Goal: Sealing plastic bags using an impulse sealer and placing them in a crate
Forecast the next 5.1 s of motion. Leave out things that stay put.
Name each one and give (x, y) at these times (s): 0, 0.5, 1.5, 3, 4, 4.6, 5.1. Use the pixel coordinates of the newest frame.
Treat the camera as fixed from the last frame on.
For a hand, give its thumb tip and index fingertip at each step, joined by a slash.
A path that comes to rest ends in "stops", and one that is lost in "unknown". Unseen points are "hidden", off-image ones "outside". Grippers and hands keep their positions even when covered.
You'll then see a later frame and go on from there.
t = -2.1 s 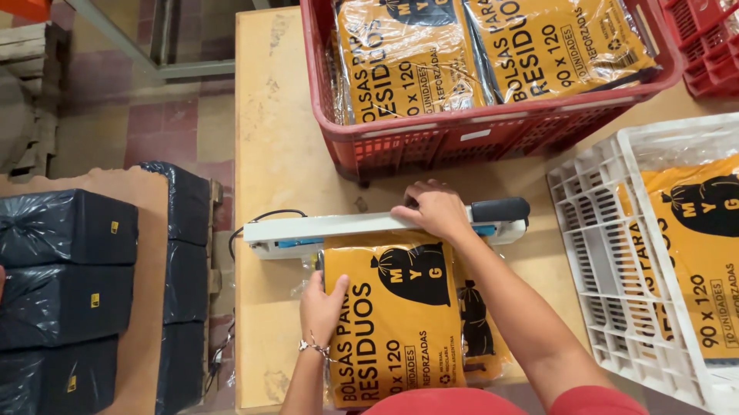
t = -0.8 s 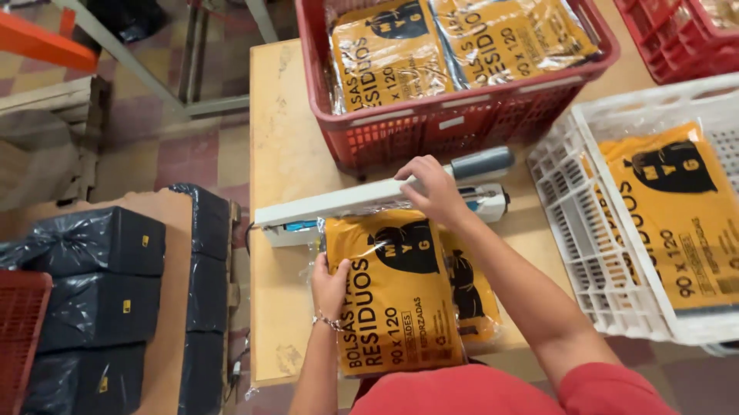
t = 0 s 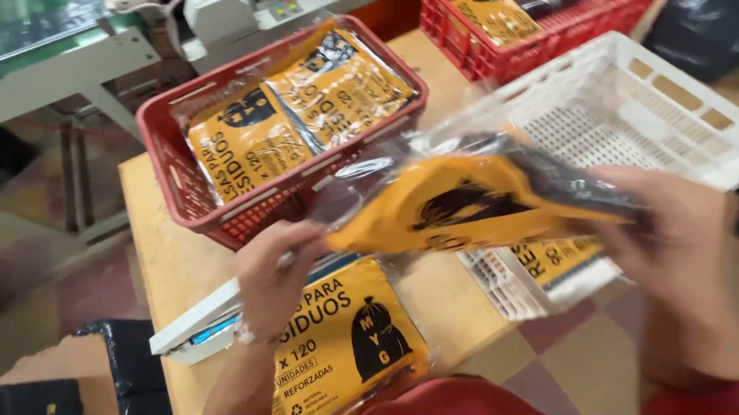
white impulse sealer with grey handle: (231, 297) (231, 297) (231, 297) (231, 297) (231, 297) (243, 281) (255, 277)
yellow pack of garbage bags: (473, 207) (561, 163) (523, 201) stops
yellow pack of garbage bags: (246, 144) (257, 137) (242, 208) (330, 359) (333, 356) (325, 360) (316, 362)
left hand: (323, 240)/(319, 233) (257, 159)/(240, 158) (155, 278)/(143, 300) (237, 325)/(237, 324) (232, 321)/(227, 318) (246, 333)/(237, 339) (270, 346)/(264, 356)
right hand: (588, 210)/(580, 177) (592, 158)/(591, 155) (327, 173)/(332, 133) (345, 263)/(340, 260) (264, 269)/(271, 265) (275, 269)/(295, 259) (277, 271)/(299, 260)

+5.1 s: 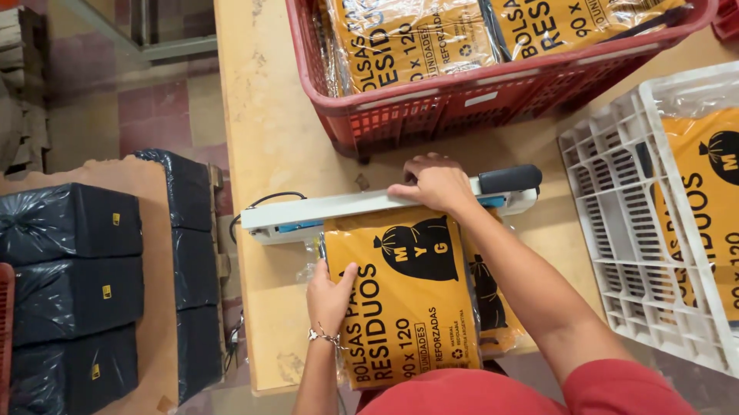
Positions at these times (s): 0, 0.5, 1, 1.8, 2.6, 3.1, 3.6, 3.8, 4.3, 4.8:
white impulse sealer with grey handle: (389, 201) (389, 201) (390, 200) (398, 187) stops
yellow pack of garbage bags: (400, 297) (400, 296) (400, 297) (408, 302) (596, 257) (726, 226) (703, 214) (735, 224) stops
yellow pack of garbage bags: (410, 37) (410, 37) (410, 37) (410, 37) (410, 37) (403, 18) (396, 19) (396, 17) outside (421, 332)
left hand: (358, 265)/(345, 269) (362, 263)/(347, 268) (361, 265)/(343, 270) (358, 298)/(350, 298) (416, 144)/(414, 150) (377, 41)/(352, 46) (342, 31)/(332, 33) outside outside (348, 310)/(350, 298)
right hand: (389, 188)/(409, 182) (388, 188)/(410, 182) (387, 187)/(410, 182) (459, 299)/(470, 259) unknown

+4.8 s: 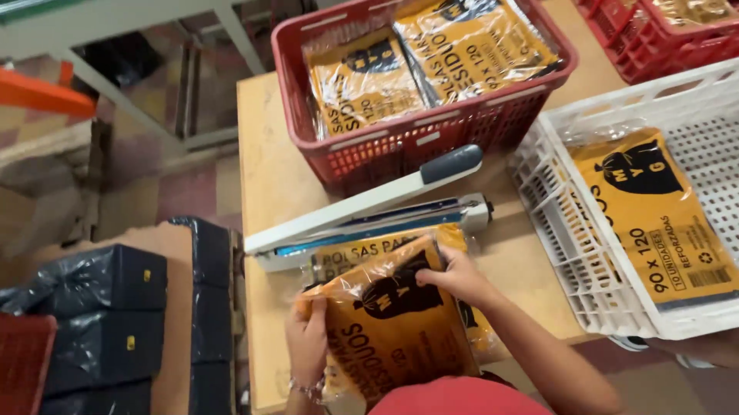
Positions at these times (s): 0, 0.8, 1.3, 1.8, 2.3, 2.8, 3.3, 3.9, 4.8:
white impulse sealer with grey handle: (364, 203) (364, 203) (364, 203) (364, 203) (364, 203) (357, 223) (358, 221) (356, 222) (362, 204)
yellow pack of garbage bags: (390, 323) (396, 315) (389, 316) (388, 310) (391, 310) (389, 314) (380, 307) stops
left hand: (327, 304)/(330, 297) (326, 254)/(330, 261) (320, 274)/(320, 272) (319, 245)/(314, 244) (313, 249)/(307, 246) (312, 254)/(305, 259) (336, 271)/(330, 275) (341, 270)/(329, 273) (340, 291)/(332, 291)
right hand: (412, 278)/(415, 259) (423, 206)/(421, 202) (420, 227)/(419, 225) (420, 216)/(417, 217) (363, 207)/(362, 205) (354, 212)/(373, 210) (358, 217)/(377, 211) (355, 215)/(375, 211) (406, 263)/(422, 238)

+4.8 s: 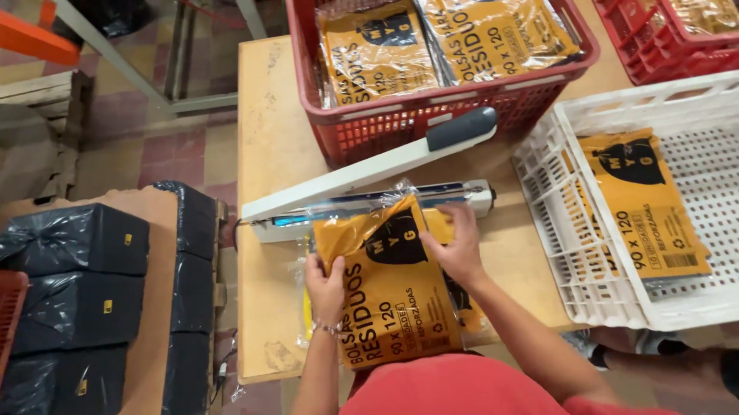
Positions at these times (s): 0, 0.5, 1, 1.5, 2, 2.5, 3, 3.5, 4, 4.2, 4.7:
white impulse sealer with grey handle: (369, 171) (369, 171) (369, 171) (369, 171) (369, 171) (369, 171) (369, 171) (369, 171) (369, 171) (373, 179) (369, 196)
yellow pack of garbage bags: (385, 282) (511, 212) outside (640, 212) stops
yellow pack of garbage bags: (497, 35) (497, 35) (497, 35) (489, 27) outside (413, 232) (391, 294) (388, 287) (388, 289) (387, 285) (384, 284)
left hand: (344, 260)/(335, 260) (378, 201)/(377, 204) (445, 50)/(440, 61) (449, 24)/(438, 38) outside (349, 250)/(337, 233) (330, 235)/(330, 235) (321, 227)/(319, 225) (316, 217)/(309, 219) (314, 216)/(308, 220) (327, 231)/(316, 232)
right hand: (415, 236)/(433, 213) (607, 259)/(615, 235) outside (653, 171)/(675, 156) (618, 92)/(650, 45) (458, 185)/(473, 149) (416, 212)/(421, 209) (432, 192)/(437, 190) (382, 182)/(393, 186) (364, 161)/(386, 158) (370, 183)/(389, 182)

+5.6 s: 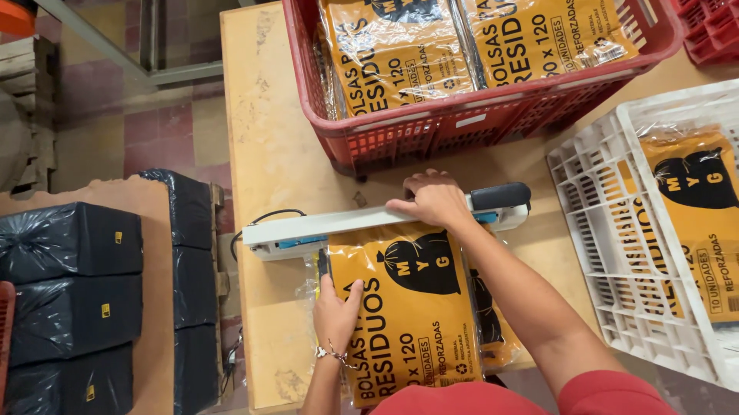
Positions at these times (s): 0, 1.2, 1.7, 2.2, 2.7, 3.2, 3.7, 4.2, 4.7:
yellow pack of garbage bags: (402, 314) (418, 333) outside outside (697, 223) (711, 236) stops
yellow pack of garbage bags: (545, 35) (545, 35) (545, 35) (545, 35) (540, 5) outside (514, 283) (405, 337) (405, 334)
left hand: (360, 281)/(347, 286) (373, 325)/(365, 318) (633, 251)/(629, 243) (481, 29)/(455, 31) outside/(457, 13) outside (387, 279)/(370, 247) (327, 256)/(331, 258) (328, 273)/(331, 270)
right hand: (388, 205)/(413, 199) (465, 287)/(502, 235) outside outside (727, 218)/outside outside (566, 216)/(593, 166) (435, 244)/(434, 238) (450, 221)/(448, 217)

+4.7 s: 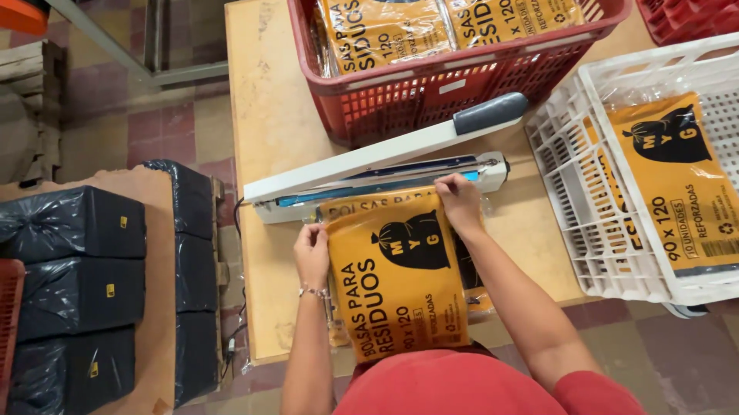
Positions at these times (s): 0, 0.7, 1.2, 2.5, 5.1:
white impulse sealer with grey handle: (385, 151) (385, 151) (374, 160) (373, 169) (362, 181)
yellow pack of garbage bags: (396, 282) (390, 264) (391, 269) (387, 263) (702, 187)
yellow pack of garbage bags: (383, 29) (383, 29) (383, 29) (383, 29) (373, 41)
left hand: (325, 232)/(327, 229) (317, 208)/(321, 195) (315, 209)/(307, 204) (349, 238)/(337, 240) (358, 12)/(344, 12)
right hand: (436, 182)/(435, 180) (423, 170)/(429, 172) (376, 154)/(395, 155) (376, 167)/(397, 166) outside

